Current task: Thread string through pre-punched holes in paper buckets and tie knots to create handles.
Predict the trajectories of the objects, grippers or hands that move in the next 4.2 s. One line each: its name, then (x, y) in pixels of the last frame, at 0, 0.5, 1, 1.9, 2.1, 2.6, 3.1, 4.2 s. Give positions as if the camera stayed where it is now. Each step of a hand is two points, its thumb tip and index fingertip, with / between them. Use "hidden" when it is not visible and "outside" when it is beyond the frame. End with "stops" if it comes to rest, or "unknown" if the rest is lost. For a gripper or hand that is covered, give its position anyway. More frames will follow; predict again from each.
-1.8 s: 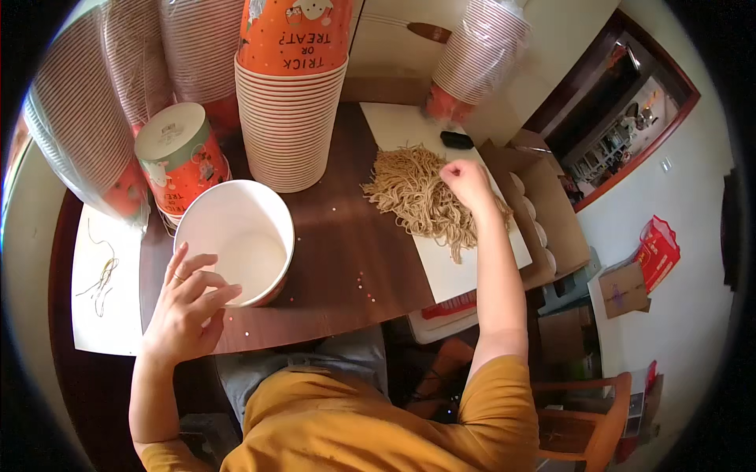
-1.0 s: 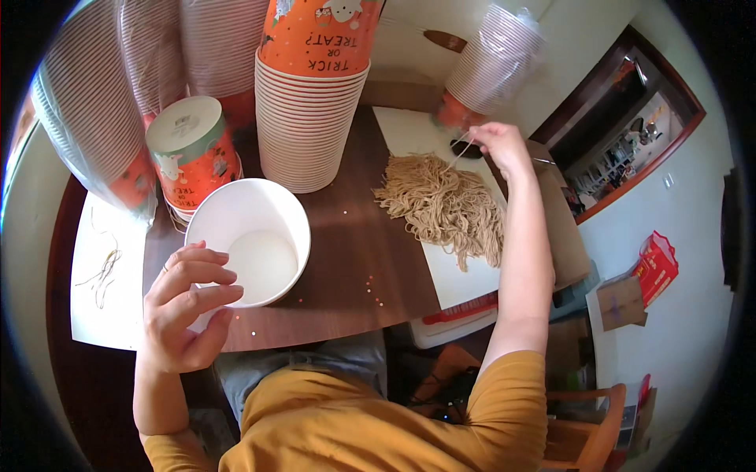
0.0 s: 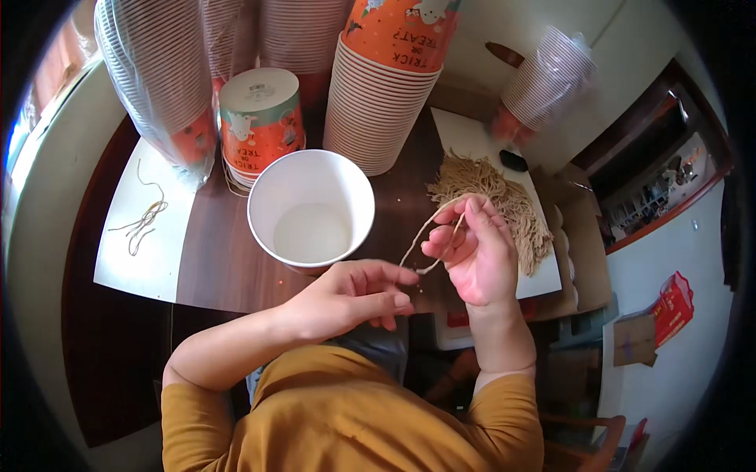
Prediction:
orange paper bucket with white inside: (311, 211) (311, 211) (311, 211) (311, 211) (311, 211) (328, 230) (333, 236) (337, 238)
piece of tan twine: (443, 212) (434, 249) (413, 268) (375, 267) (443, 160) (329, 244) (333, 288) (328, 300)
left hand: (402, 298)/(415, 280) (407, 315)/(414, 298) (388, 316)/(388, 309) (305, 293)/(296, 258) (329, 284)/(323, 250) (275, 265)/(286, 248) (293, 310)/(304, 294) (291, 314)/(302, 297)
right hand: (477, 202)/(460, 206) (480, 224)/(461, 232) (431, 247)/(430, 242) (411, 221)/(408, 219) outside (337, 243)/(333, 240) (343, 279)/(338, 282) (339, 290)/(336, 290)

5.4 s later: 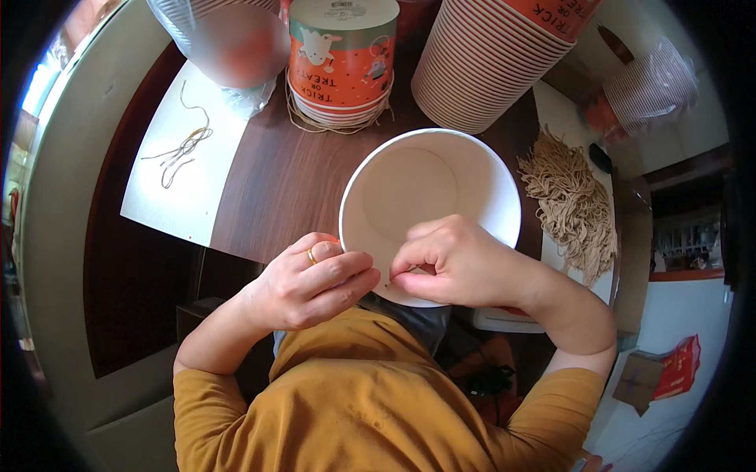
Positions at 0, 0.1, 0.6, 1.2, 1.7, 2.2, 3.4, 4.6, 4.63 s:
orange paper bucket with white inside: (426, 210) (426, 210) (426, 210) (433, 195) (447, 175) (446, 172) (471, 203) (471, 189) (471, 189)
piece of tan twine: (391, 281) (391, 281) (391, 282) hidden hidden hidden (442, 267) (427, 284) (427, 284)
right hand: (406, 279)/(401, 277) (406, 277)/(400, 276) (404, 281)/(401, 280) (411, 279)/(405, 275) (429, 242)/(423, 224) (429, 240)/(424, 221) (395, 305)/(397, 296) (438, 289)/(446, 285) (440, 289)/(447, 286)

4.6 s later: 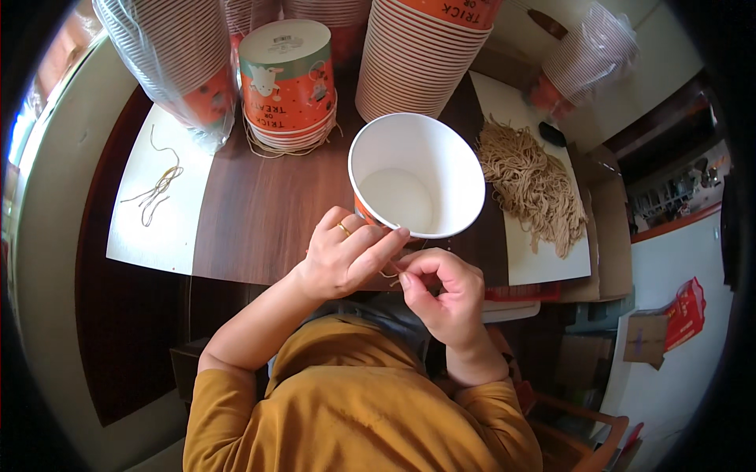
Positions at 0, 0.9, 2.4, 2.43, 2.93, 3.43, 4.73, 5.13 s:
orange paper bucket with white inside: (413, 179) (410, 174) (355, 165) (355, 166) (353, 166) (352, 163) (356, 175) (355, 172)
piece of tan twine: (390, 273) (390, 252) (359, 245) (359, 245) (360, 241) (360, 238) (347, 249) (344, 249)
left hand: (399, 261)/(406, 229) (390, 254)/(389, 245) (344, 247)/(344, 237) (343, 246)/(344, 237) (346, 241)/(344, 233) (348, 242)/(345, 234) (332, 267)/(331, 258) (328, 264)/(324, 255)
right hand: (402, 275)/(408, 271) (407, 246)/(415, 243) (367, 235)/(367, 234) (367, 236)/(368, 235) (371, 234)/(366, 233) (369, 248)/(371, 242) (362, 245)/(345, 244) (366, 239)/(351, 244)

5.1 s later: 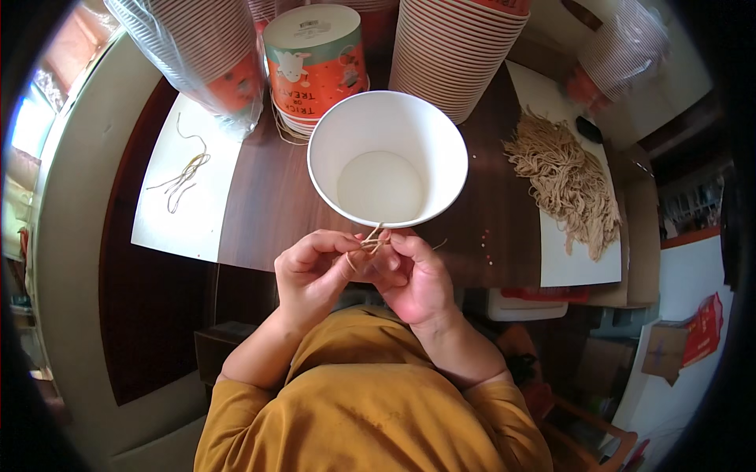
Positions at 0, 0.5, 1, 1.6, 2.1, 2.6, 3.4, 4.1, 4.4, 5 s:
orange paper bucket with white inside: (387, 162) (364, 167) (364, 165) (363, 161) (363, 161) (367, 163) (384, 162) stops
piece of tan twine: (373, 242) (372, 241) (380, 242) (378, 241) (382, 243) (386, 243) (392, 242) (388, 240) (380, 237) (388, 235)
left hand: (357, 257)/(353, 247) (352, 249)/(350, 247) (364, 258)/(363, 251) (360, 254)/(360, 247) (372, 257)/(369, 255) (367, 251)/(360, 249) (382, 246)/(372, 246) (358, 259)/(365, 258) (349, 270)/(358, 258) (369, 245)/(367, 238)
right hand: (397, 232)/(382, 237) (420, 228)/(406, 239) (398, 234)/(379, 232) (403, 229)/(392, 228) (390, 241)/(380, 238) (407, 229)/(402, 234) (391, 247)/(390, 247) (415, 230)/(401, 227) (390, 237)/(382, 234) (394, 234)/(390, 232)

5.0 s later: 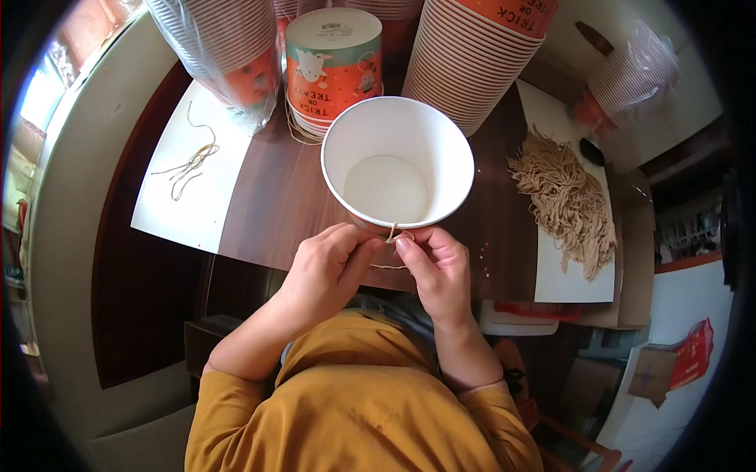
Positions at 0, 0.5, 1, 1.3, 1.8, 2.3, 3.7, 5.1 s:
orange paper bucket with white inside: (397, 165) (394, 163) (380, 166) (362, 175) (405, 204) (411, 218) (440, 235) (404, 233)
piece of tan twine: (393, 240) (393, 239) (371, 252) (376, 251) (382, 205) (396, 165) (471, 242) (429, 249)
left hand: (375, 248)/(374, 241) (372, 253)/(374, 251) (354, 254)/(357, 245) (336, 256)/(333, 251) (268, 190)/(269, 183) (370, 183)/(372, 194) (378, 306)/(395, 291) (342, 293)/(339, 294)
right hand: (399, 239)/(395, 238) (397, 254)/(415, 233) (377, 252)/(374, 237) (402, 246)/(397, 234) (490, 237)/(477, 216) (425, 161)/(419, 168) (466, 281)/(466, 274) (434, 323)/(436, 308)

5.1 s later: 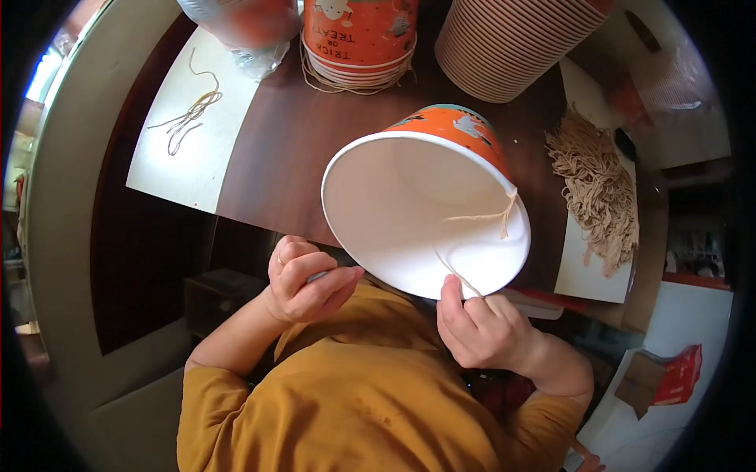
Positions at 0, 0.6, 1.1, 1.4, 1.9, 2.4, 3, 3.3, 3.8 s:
orange paper bucket with white inside: (428, 203) (416, 199) (432, 196) (447, 193) (439, 196) (485, 165) (497, 149) stops
piece of tan twine: (455, 224) (421, 230) (437, 212) (483, 218) (458, 211) (517, 202) (525, 168) hidden hidden
left hand: (351, 265)/(348, 269) (351, 267)/(362, 255) (357, 250)/(377, 242) (353, 241)/(365, 239) (361, 243)/(376, 248) (407, 205)/(416, 170) (457, 209)/(475, 182) stops
right hand: (451, 310)/(456, 292) (448, 312)/(447, 288) (457, 307)/(460, 288) (463, 305)/(468, 291) (460, 306)/(466, 292) (479, 252)/(484, 241) (499, 228)/(507, 221) unknown

